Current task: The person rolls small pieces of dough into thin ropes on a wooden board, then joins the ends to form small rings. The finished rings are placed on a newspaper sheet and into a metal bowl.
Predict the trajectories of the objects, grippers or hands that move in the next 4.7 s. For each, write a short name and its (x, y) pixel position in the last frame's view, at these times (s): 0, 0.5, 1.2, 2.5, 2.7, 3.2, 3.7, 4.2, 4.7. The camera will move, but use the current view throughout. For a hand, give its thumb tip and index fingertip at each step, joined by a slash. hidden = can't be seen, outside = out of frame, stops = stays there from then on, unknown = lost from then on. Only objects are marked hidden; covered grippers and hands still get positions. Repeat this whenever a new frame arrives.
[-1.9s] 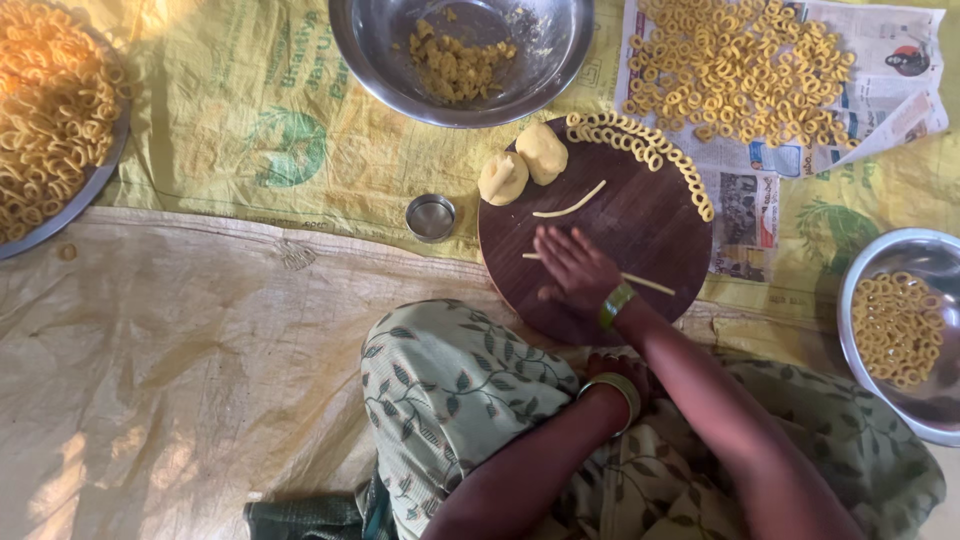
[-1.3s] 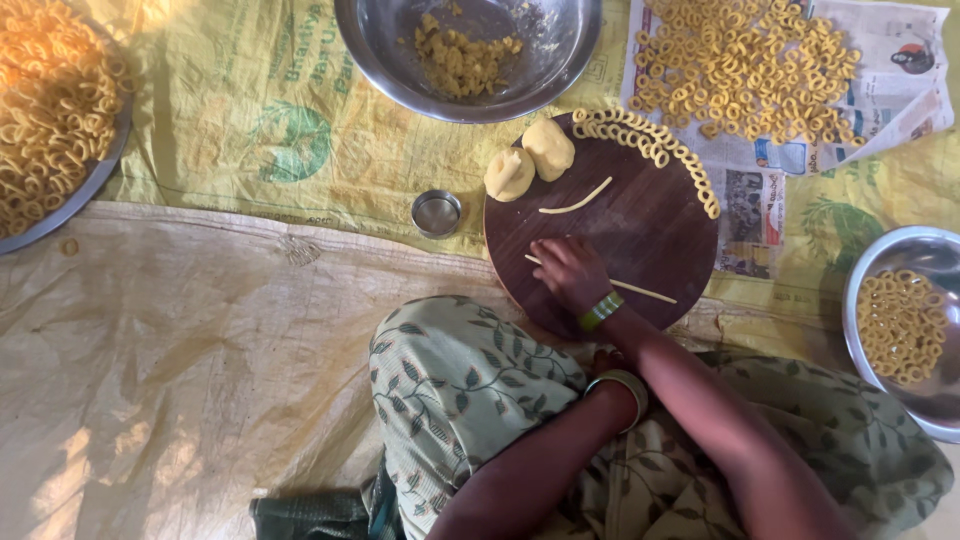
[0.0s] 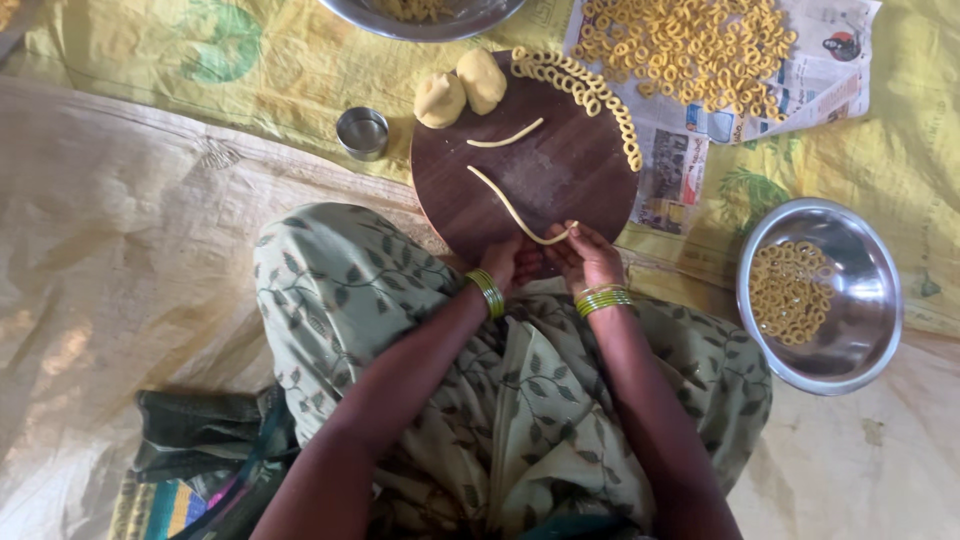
long yellow dough rope: (518, 219) (517, 215) (516, 203) (513, 200) (538, 208) (538, 213) (566, 192) (565, 184) (561, 183)
left hand: (526, 242)/(537, 250) (526, 236)/(529, 237) (523, 233)/(523, 222) (515, 224)/(530, 191) (537, 210)/(566, 141) (533, 194)/(548, 129) (546, 196)/(524, 163) (549, 201)/(530, 177) (547, 207)/(537, 180)
right hand: (576, 230)/(573, 225) (559, 237)/(558, 232) (546, 245)/(538, 241) (553, 241)/(557, 221) (548, 217)/(556, 190) (547, 218)/(544, 199) (574, 208)/(575, 188) (574, 203)/(574, 186) (568, 202)/(568, 179)

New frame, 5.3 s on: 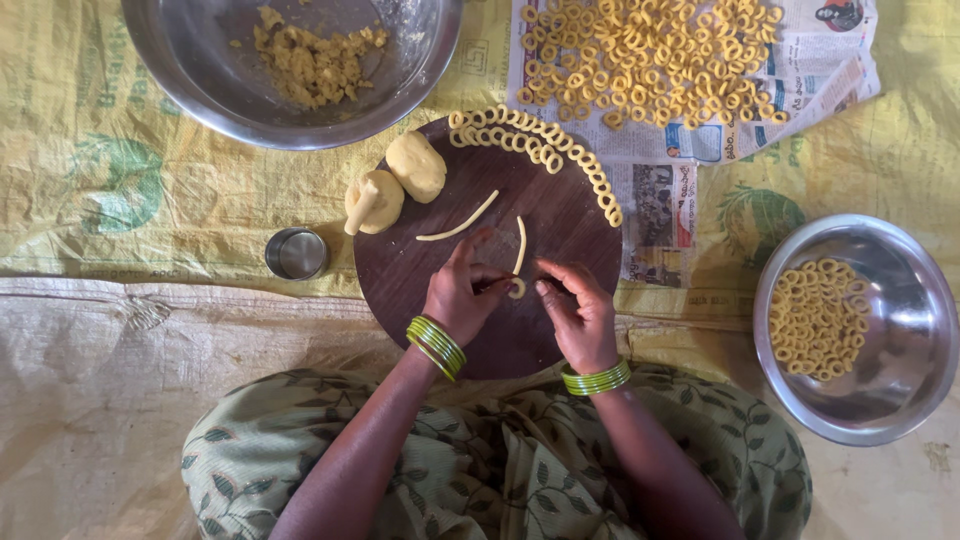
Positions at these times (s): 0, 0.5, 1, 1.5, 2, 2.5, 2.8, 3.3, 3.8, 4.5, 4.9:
long yellow dough rope: (521, 255) (525, 251) (524, 253) (506, 289) (495, 290) (511, 306) (519, 292) (521, 284) (525, 280) (513, 290) (521, 301)
small yellow dough ring: (516, 288) (521, 285) (520, 288) (588, 250) stops
left hand: (508, 284)/(486, 226) (509, 280)/(482, 234) (513, 284)/(484, 236) (455, 240)/(448, 227) (470, 269)/(488, 291) (516, 298)/(512, 281) (518, 299)/(516, 267) (514, 296)/(507, 262) (516, 301)/(494, 246) (507, 317)/(492, 234) (491, 309)/(480, 230)
right hand: (539, 287)/(539, 264) (530, 294)/(528, 275) (527, 298)/(524, 281) (569, 276)/(564, 262) (499, 248)/(505, 242) (554, 321)/(549, 310) (542, 313)/(536, 304) (544, 301)/(534, 300) (533, 313)/(526, 306) (528, 323)/(528, 296) (518, 334)/(513, 316)

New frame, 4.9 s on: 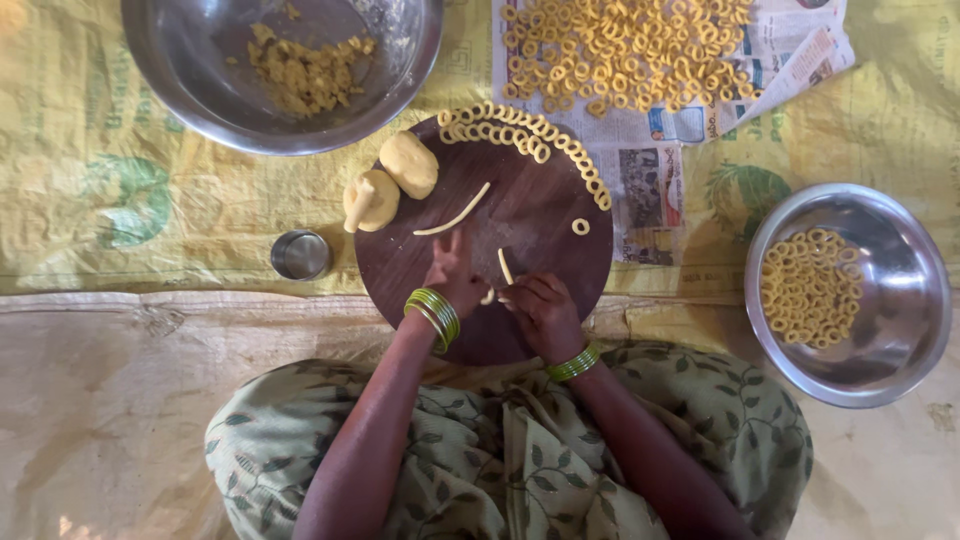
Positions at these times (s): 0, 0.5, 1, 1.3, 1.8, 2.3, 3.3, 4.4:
long yellow dough rope: (506, 272) (494, 288) (494, 288) (494, 288) (494, 288) (494, 288) (505, 277) (514, 261)
small yellow dough ring: (486, 295) (495, 273) (513, 281) (514, 285) (512, 282) (510, 282) (529, 253) (529, 253)
left hand: (481, 284)/(465, 209) (490, 267)/(462, 231) (501, 272)/(473, 231) (505, 278)/(480, 231) (499, 273)/(478, 223) (506, 278)/(482, 210) (489, 280)/(501, 288) (504, 268)/(506, 256)
right hand: (506, 304)/(499, 287) (520, 287)/(531, 265) (521, 281)/(520, 265) (521, 283)/(516, 264) (521, 288)/(518, 273) (514, 289)/(512, 275) (519, 288)/(516, 277) (523, 285)/(520, 276)

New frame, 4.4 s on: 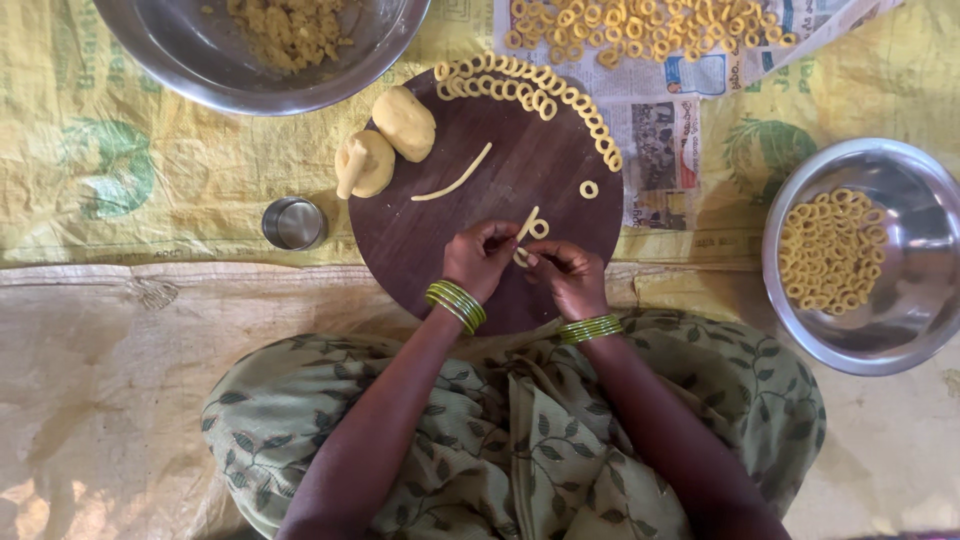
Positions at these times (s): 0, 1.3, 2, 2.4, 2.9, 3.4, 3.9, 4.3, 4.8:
long yellow dough rope: (523, 233) (518, 263) (508, 270) stops
small yellow dough ring: hidden hidden (524, 252) (527, 264) (524, 258) (517, 255) (517, 254) (517, 253) (493, 214)
left hand: (513, 240)/(514, 227) (514, 261)/(517, 195) (522, 253)/(501, 207) (518, 259)/(500, 211) (517, 255)/(491, 210) (515, 249)/(487, 201) (516, 252)/(484, 204) (515, 249)/(494, 205) (485, 230)/(483, 205)
right hand: (532, 257)/(530, 248) (542, 265)/(528, 247) (535, 261)/(535, 240) (537, 262)/(533, 244) (552, 248)/(550, 230) (528, 259)/(523, 245) (530, 257)/(522, 247) (531, 255)/(522, 249) (601, 208)/(602, 198)

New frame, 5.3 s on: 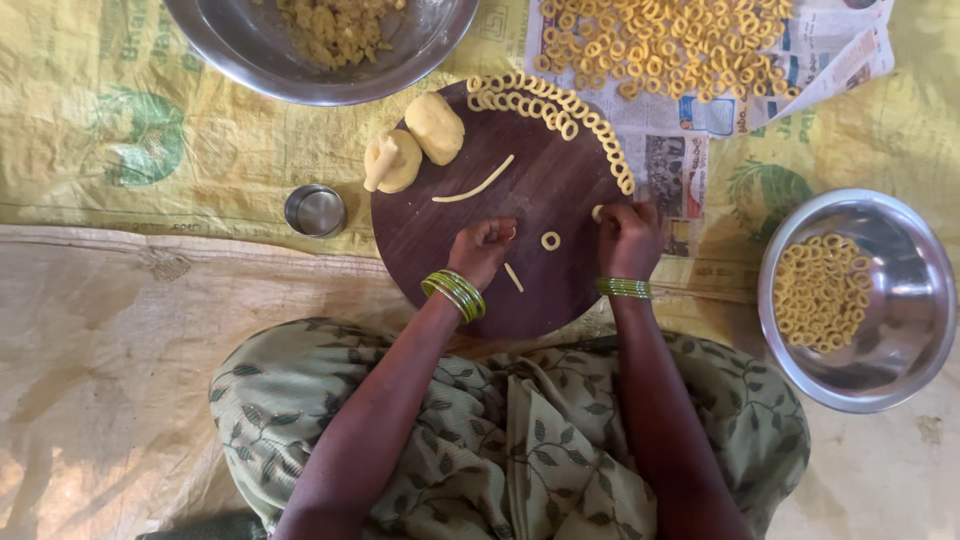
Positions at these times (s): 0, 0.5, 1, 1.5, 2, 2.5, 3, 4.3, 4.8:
long yellow dough rope: (513, 276) (513, 276) (513, 276) (513, 276) (508, 262) (524, 250) (517, 244) hidden hidden
small yellow dough ring: (600, 213) (593, 209) (554, 231) (527, 232) (496, 241) hidden hidden (498, 230) (498, 230)
left hand: (507, 241)/(512, 223) (517, 243)/(519, 228) (531, 250)/(536, 241) (526, 233)/(519, 232) (498, 246)/(485, 242) (510, 230)/(519, 247) (517, 243)/(516, 238) (428, 152)/(370, 112) (431, 142)/(405, 81)
right hand: (604, 216)/(605, 210) (594, 216)/(598, 213) (573, 236)/(563, 234) (551, 246)/(548, 236) (505, 271)/(511, 259) (537, 248)/(535, 242) (540, 270)/(528, 247) (538, 263)/(537, 251) (564, 236)/(569, 224)

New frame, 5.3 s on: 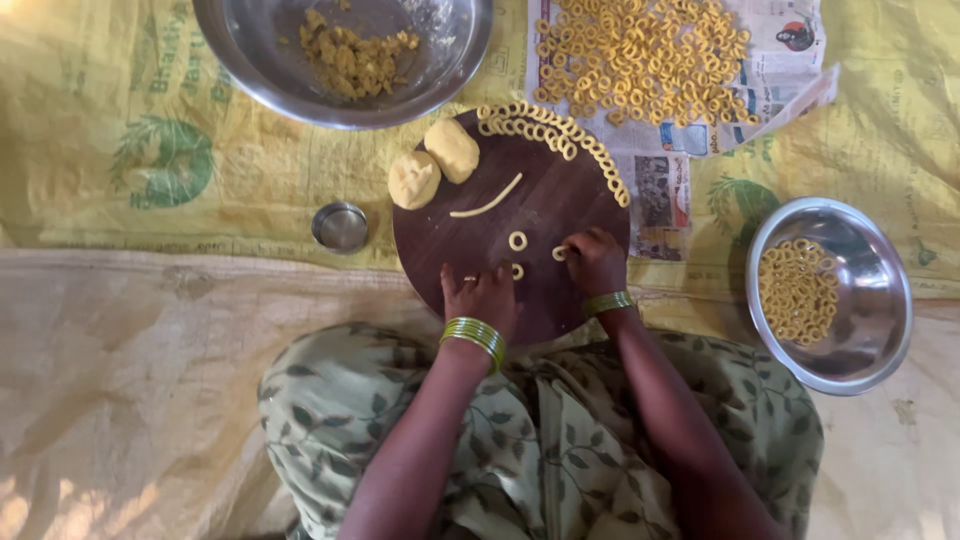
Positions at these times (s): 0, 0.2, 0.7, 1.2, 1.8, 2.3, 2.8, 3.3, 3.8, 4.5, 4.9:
small yellow dough ring: (516, 272) (516, 272) (516, 272) (516, 272) (516, 272) (516, 272) (516, 272) (510, 265) (592, 172) (595, 161) (595, 161)
small yellow dough ring: (559, 253) (583, 205) (580, 154) stops
small yellow dough ring: (518, 241) (518, 241) (518, 241) (518, 241) (525, 215) (590, 165) (587, 157) stops
left hand: (512, 310)/(497, 272) (522, 302)/(502, 264) (524, 292)/(522, 260) (528, 266)/(513, 227) (484, 234)/(485, 215) (511, 227)/(513, 210) (511, 224)/(512, 210) (496, 233)/(495, 215) (504, 233)/(504, 218) (505, 230)/(505, 215) (507, 243)/(507, 228)
right hand: (566, 247)/(567, 243) (591, 210)/(597, 204) (587, 161)/(596, 164) (578, 193)/(588, 185) (535, 213)/(536, 206) (591, 163)/(602, 164) (574, 189)/(579, 185) (509, 268)/(512, 260) (594, 169)/(601, 172) (581, 181)/(601, 165) (555, 236)/(551, 214)

